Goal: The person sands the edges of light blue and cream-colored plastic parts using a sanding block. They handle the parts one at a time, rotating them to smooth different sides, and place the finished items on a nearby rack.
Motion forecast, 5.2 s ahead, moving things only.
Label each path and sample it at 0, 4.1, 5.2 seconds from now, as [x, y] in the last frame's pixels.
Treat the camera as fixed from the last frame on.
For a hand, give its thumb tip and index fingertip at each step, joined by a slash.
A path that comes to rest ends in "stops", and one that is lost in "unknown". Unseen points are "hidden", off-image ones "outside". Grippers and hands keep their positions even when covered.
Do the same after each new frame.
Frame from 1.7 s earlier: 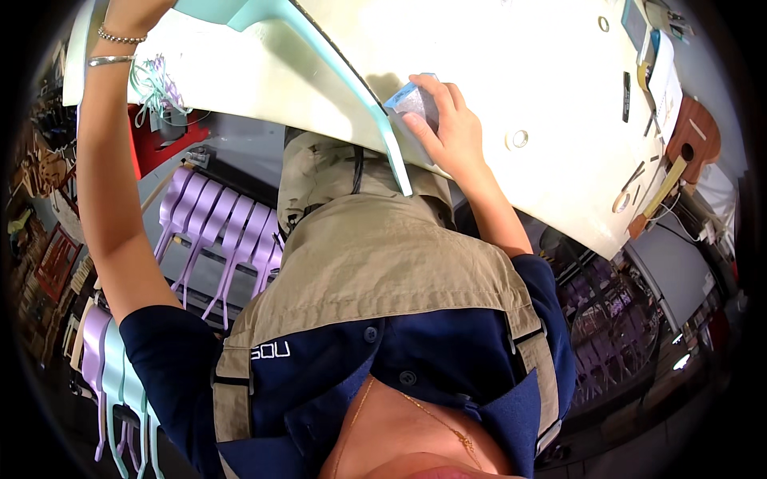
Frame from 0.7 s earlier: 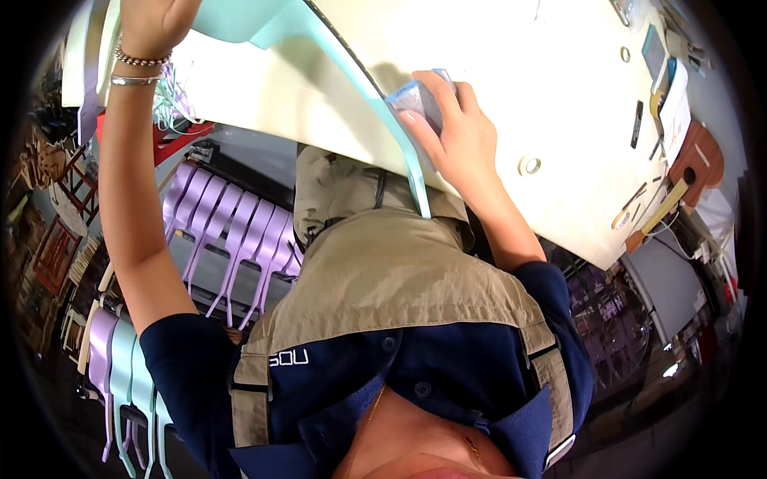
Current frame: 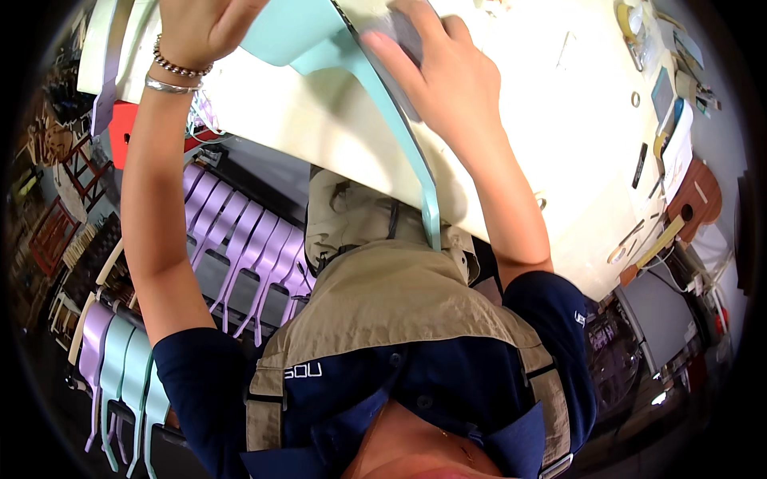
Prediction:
blue and grey sanding block: [395, 50] [551, 134] [551, 134]
scraper knife with tape-wrapped handle: [566, 48] [447, 146] [468, 182]
right hand: [370, 45]/[404, 9] [435, 143]/[430, 135] [450, 178]/[442, 170]

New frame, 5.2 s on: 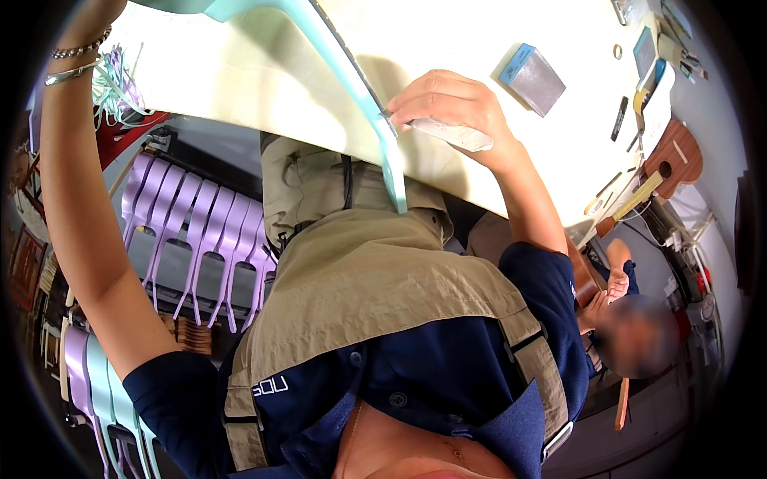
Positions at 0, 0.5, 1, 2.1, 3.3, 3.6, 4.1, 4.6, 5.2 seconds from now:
light blue ukulele body: hidden hidden outside outside [221, 464] [199, 451] [179, 419] [175, 409] [175, 409]
light blue ukulele body: hidden hidden hidden [227, 442] [227, 442] [227, 442] [227, 442] [225, 415] [221, 436]
scraper knife with tape-wrapped handle: [443, 131] [449, 150] [529, 34] outside stops
right hand: [414, 129]/[404, 121] [426, 147]/[415, 138] [508, 31]/[505, 17] [425, 160]/[375, 81] [179, 85]/[174, 101] [165, 106]/[161, 121] [163, 91]/[158, 104] [170, 100]/[165, 114] [229, 81]/[218, 92]

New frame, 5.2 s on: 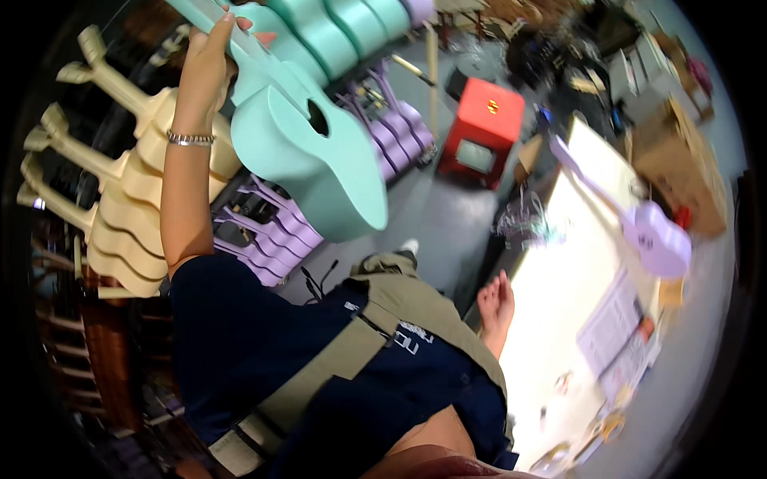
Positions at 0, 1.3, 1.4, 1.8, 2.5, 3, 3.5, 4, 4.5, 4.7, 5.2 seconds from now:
light blue ukulele body: [288, 120] [533, 237] [535, 238] [520, 271] [529, 298] [536, 239] [525, 237] [514, 226] [491, 233] [508, 229] [506, 227]
left hand: [229, 16]/[233, 12] [579, 186]/[579, 200] [584, 191]/[584, 206] [597, 236]/[602, 240] [595, 306]/[614, 291] [590, 194]/[592, 185] [584, 207]/[594, 190] [534, 157]/[540, 177] [502, 196]/[505, 208] [521, 176]/[527, 188] [578, 192]/[578, 175]
right hand: [509, 281]/[503, 271] [533, 395]/[539, 359] [529, 393]/[533, 358] [508, 402]/[516, 371] [486, 353]/[503, 360] [495, 353]/[513, 364] [497, 351]/[511, 356] [509, 338]/[557, 367] [532, 355]/[554, 340] [527, 371]/[554, 360] [501, 339]/[546, 371]

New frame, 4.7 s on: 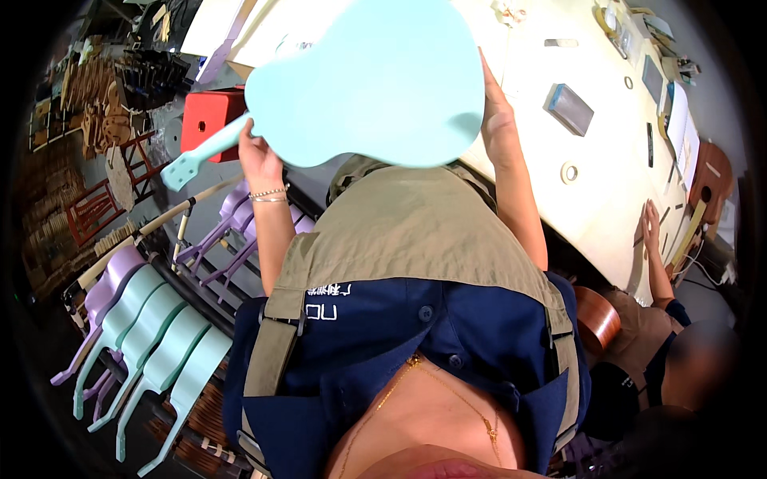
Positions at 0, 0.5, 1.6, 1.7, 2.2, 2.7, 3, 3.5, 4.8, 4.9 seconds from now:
light blue ukulele body: [318, 102] [312, 109] [310, 73] [318, 75] [319, 67] [343, 77] [344, 85] [345, 95] [394, 77] [393, 74]
left hand: [244, 119]/[257, 105] [209, 96]/[208, 74] [206, 78]/[220, 39] [213, 76]/[221, 36] [218, 85]/[234, 75] [248, 65]/[250, 48] [234, 86]/[248, 46] [277, 47]/[240, 28] [327, 54]/[315, 24] [321, 46]/[312, 19]
right hand: [482, 115]/[474, 53] [443, 126]/[494, 58] [448, 103]/[490, 51] [455, 98]/[482, 67] [515, 95]/[474, 65] [517, 109]/[488, 86] [478, 130]/[493, 103] [488, 123]/[516, 94] [534, 108]/[520, 91] [538, 107]/[522, 91]

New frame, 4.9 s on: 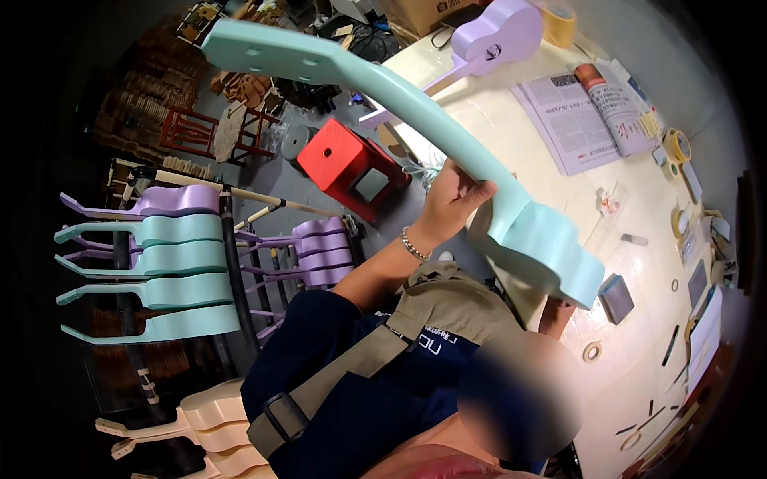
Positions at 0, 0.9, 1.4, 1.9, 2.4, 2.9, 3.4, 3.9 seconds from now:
light blue ukulele body: [509, 218] [472, 188] [426, 162] [549, 177] [545, 180] [538, 182] [536, 183] [531, 186]
light blue masking tape strip: hidden hidden hidden hidden [594, 70] [580, 56] [572, 41] [570, 64]
left hand: [488, 179]/[490, 154] [446, 125]/[446, 93] [444, 114]/[434, 91] [574, 141]/[583, 87] [598, 87]/[597, 42] [575, 49]/[564, 45] [561, 45]/[573, 38] [567, 68]/[561, 54]
right hand: [593, 289]/[588, 271] [559, 260]/[521, 262] [563, 249]/[530, 246] [514, 186]/[546, 129] [527, 150]/[562, 121] [527, 148]/[557, 119] [527, 145]/[557, 119] [538, 147]/[558, 112]

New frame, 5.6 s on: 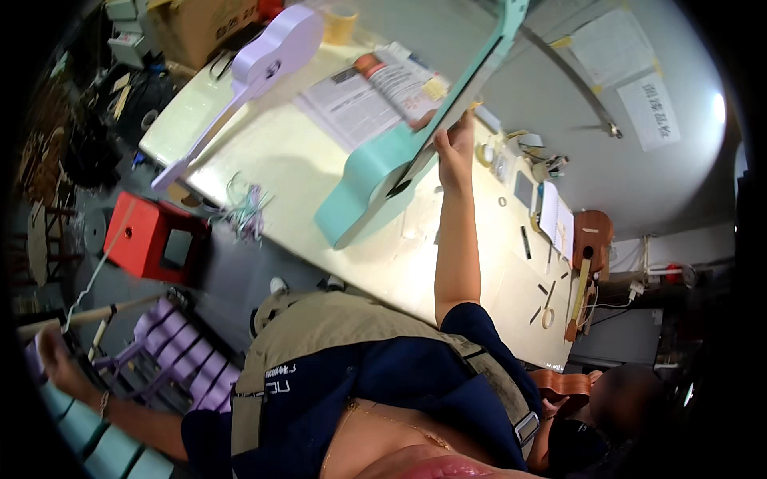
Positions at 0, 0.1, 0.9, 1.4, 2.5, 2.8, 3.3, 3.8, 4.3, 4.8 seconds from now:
light blue ukulele body: [401, 162] [387, 162] [380, 266] [372, 275] [380, 259] stops
scraper knife with tape-wrapped handle: [452, 187] [452, 187] [452, 187] [449, 195] [356, 149] [324, 155] [320, 156] [320, 160] [346, 161] [361, 176]
light blue masking tape strip: hidden [124, 266] [232, 179] hidden hidden hidden hidden hidden hidden hidden
right hand: [436, 131]/[453, 100] [410, 131]/[468, 106] [353, 233]/[345, 210] [448, 198]/[457, 192] [353, 164]/[351, 161] [327, 166]/[324, 164] [325, 166]/[323, 163] [328, 169]/[326, 166] [344, 186]/[338, 179] [358, 197]/[353, 192]

